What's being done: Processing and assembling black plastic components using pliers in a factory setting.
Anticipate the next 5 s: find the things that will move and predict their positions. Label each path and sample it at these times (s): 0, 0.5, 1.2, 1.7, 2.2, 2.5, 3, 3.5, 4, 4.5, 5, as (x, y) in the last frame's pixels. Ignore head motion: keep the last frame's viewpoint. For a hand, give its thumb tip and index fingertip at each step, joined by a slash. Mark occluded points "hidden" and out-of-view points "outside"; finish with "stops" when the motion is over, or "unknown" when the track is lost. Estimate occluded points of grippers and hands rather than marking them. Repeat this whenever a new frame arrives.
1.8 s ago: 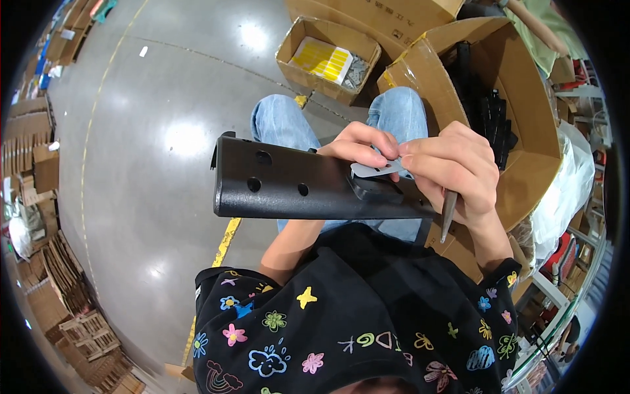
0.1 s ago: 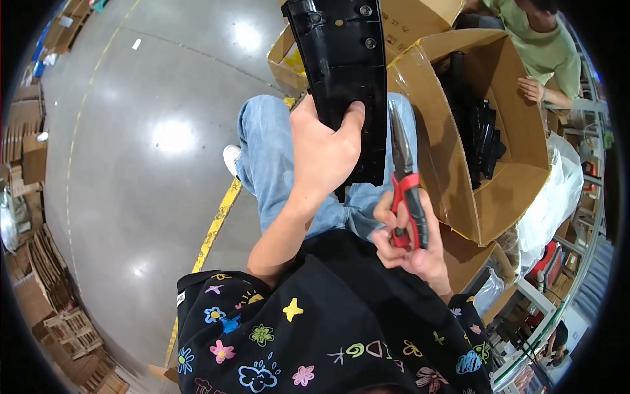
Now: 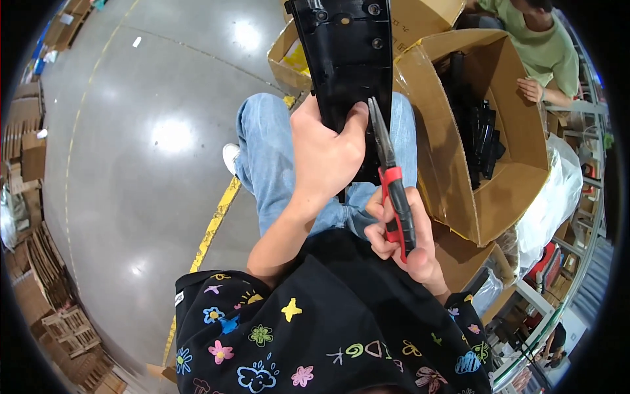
red and black needle-nose pliers: (391, 177) (394, 172) (388, 178) (403, 189) (405, 206) (408, 174) (434, 128) (501, 83) (410, 179) (396, 181) (371, 187)
long black plastic housing: (351, 84) (363, 79) (344, 93) (354, 94) (355, 102) (364, 82) (304, 91) (377, 196) (353, 103) (383, 99) (372, 98)
left hand: (358, 108)/(357, 101) (363, 115)/(360, 107) (363, 118)/(364, 107) (367, 132)/(366, 118) (378, 142)/(374, 129) (356, 127)/(349, 107) (330, 116)/(322, 102) (283, 130)/(373, 147) (297, 104)/(360, 90) (332, 118)/(351, 77) (323, 124)/(339, 91)
right hand: (419, 258)/(387, 211) (420, 227)/(388, 212) (396, 222)/(382, 216) (414, 252)/(384, 217) (423, 234)/(375, 216) (405, 199)/(404, 176) (403, 168)/(426, 112) (493, 128)/(492, 91) (480, 266)/(407, 218) (471, 258)/(397, 226) (398, 242)/(372, 230)

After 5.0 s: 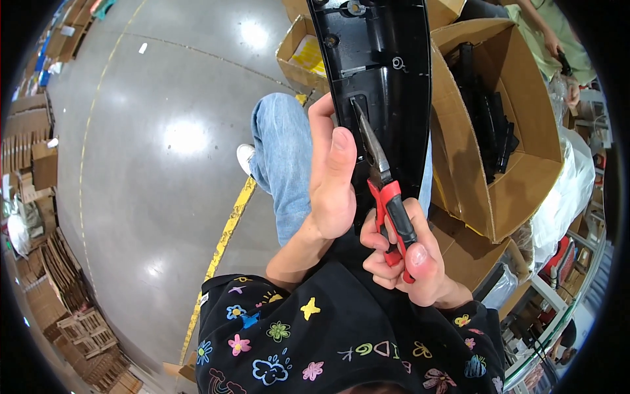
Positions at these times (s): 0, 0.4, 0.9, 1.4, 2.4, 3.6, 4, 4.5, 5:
red and black needle-nose pliers: (386, 189) (404, 204) (394, 224) (411, 161) (466, 155) (461, 152) (498, 141) (488, 127) (495, 129)
long black plastic housing: (384, 98) (396, 99) (394, 107) (365, 97) (422, 125) (411, 125) (363, 110) (419, 125) (426, 127)
left hand: (336, 128)/(350, 92) (348, 152)/(347, 97) (347, 177)/(346, 110) (330, 165)/(315, 100) (423, 184)/(379, 96) (416, 191)/(372, 95) (352, 137)/(372, 99) (385, 178)/(376, 115) (387, 182)/(361, 108)
right hand: (412, 245)/(387, 232) (434, 279)/(383, 233) (411, 283)/(359, 218) (444, 183)/(431, 142) (463, 162)/(429, 105) (441, 159)/(429, 103) (463, 178)/(487, 118) (431, 162)/(467, 120) (436, 164)/(472, 120)

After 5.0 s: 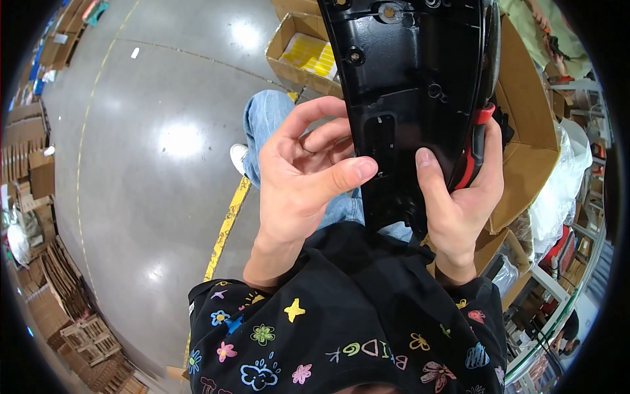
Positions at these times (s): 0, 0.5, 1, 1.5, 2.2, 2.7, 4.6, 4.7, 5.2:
red and black needle-nose pliers: (482, 112) (477, 109) (482, 115) (489, 117) (483, 114) (502, 112) (457, 156) (482, 148) (408, 90)
long black plastic housing: (408, 113) (406, 114) (419, 118) (433, 122) (439, 117) outside outside stops
long black plastic housing: hidden hidden hidden hidden hidden hidden (441, 146) (461, 142) outside
left hand: (370, 170)/(341, 98) (369, 171)/(315, 111) (387, 183)/(341, 107) (392, 189)/(387, 127) (394, 182)/(391, 129) outside unknown
right hand: (422, 151)/(458, 105) (420, 152)/(452, 104) (430, 153)/(463, 109) (436, 153)/(466, 112) (434, 155)/(458, 108) (486, 125)/(495, 114) (455, 169)/(461, 163) (477, 161)/(482, 157) (453, 75)/(458, 63)

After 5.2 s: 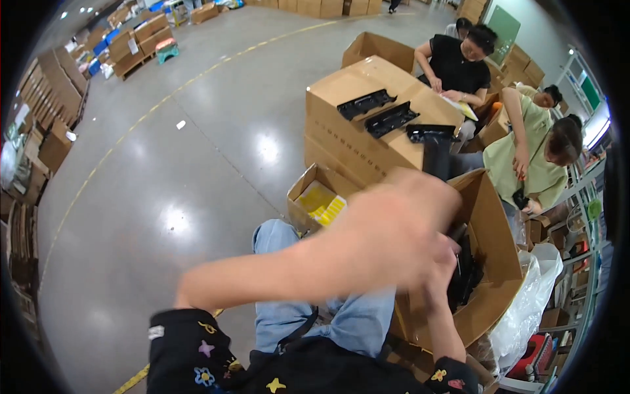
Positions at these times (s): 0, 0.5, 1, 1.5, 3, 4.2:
red and black needle-nose pliers: (396, 246) (346, 204) (349, 228) (356, 200) (369, 286) (371, 291)
long black plastic housing: (436, 163) (283, 177) (293, 176) (291, 181) (358, 226) (345, 232)
left hand: (438, 252)/(429, 206) (288, 173)/(292, 170) (295, 174)/(303, 178) (302, 182)/(300, 177) (357, 246)/(358, 238) (355, 254)/(355, 249)
right hand: (426, 243)/(432, 234) (345, 209)/(348, 209) (348, 230)/(351, 232) (350, 201)/(356, 197) (379, 330)/(362, 308) (391, 320)/(358, 301)

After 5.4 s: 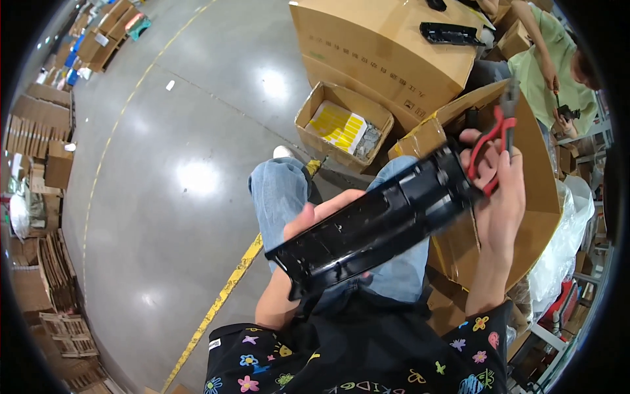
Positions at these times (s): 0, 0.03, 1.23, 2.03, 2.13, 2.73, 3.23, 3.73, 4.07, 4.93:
red and black needle-nose pliers: (502, 126) (512, 127) (391, 242) (379, 256) (378, 258) (377, 268) (385, 234) (428, 165) (413, 177) (422, 25)
long black plastic housing: (374, 222) (374, 218) (389, 151) (374, 165) (369, 164) (357, 162) (344, 158) (286, 161) (353, 137) (397, 21)
left hand: (302, 207)/(368, 193) (308, 212)/(365, 187) (347, 199)/(342, 154) (329, 215)/(343, 170) (328, 219)/(341, 172) (320, 237)/(339, 185) (315, 236)/(306, 182) (263, 191)/(291, 152) (324, 159)/(337, 144) (334, 119)/(332, 113)
right hand: (504, 149)/(492, 132) (509, 151)/(495, 136) (434, 284)/(390, 284) (396, 306)/(392, 295) (403, 309)/(388, 293) (423, 289)/(354, 261) (401, 247)/(386, 211) (411, 194)/(410, 150) (378, 208)/(390, 175) (404, 28)/(409, 31)

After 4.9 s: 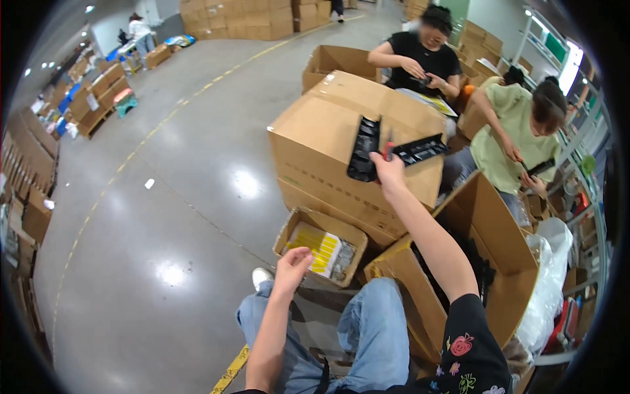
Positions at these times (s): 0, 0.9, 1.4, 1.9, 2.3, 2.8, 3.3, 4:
red and black needle-nose pliers: (389, 150) (424, 299) (444, 293) hidden hidden hidden (488, 310) (325, 249)
long black plastic housing: hidden hidden hidden hidden hidden hidden (476, 289) (232, 259)
left hand: (310, 257)/(308, 250) (317, 269)/(315, 265) (322, 266)/(321, 262) (313, 275)/(313, 273) (324, 268)/(323, 265) (319, 272)/(317, 269) (356, 275)/(366, 282) (244, 261)/(239, 257)
right hand: (373, 156)/(377, 158) (422, 303)/(435, 294) (443, 302)/(446, 292) (414, 314)/(426, 301) (422, 319)/(425, 315) (426, 313)/(429, 305) (477, 312)/(484, 303) (328, 255)/(333, 254)

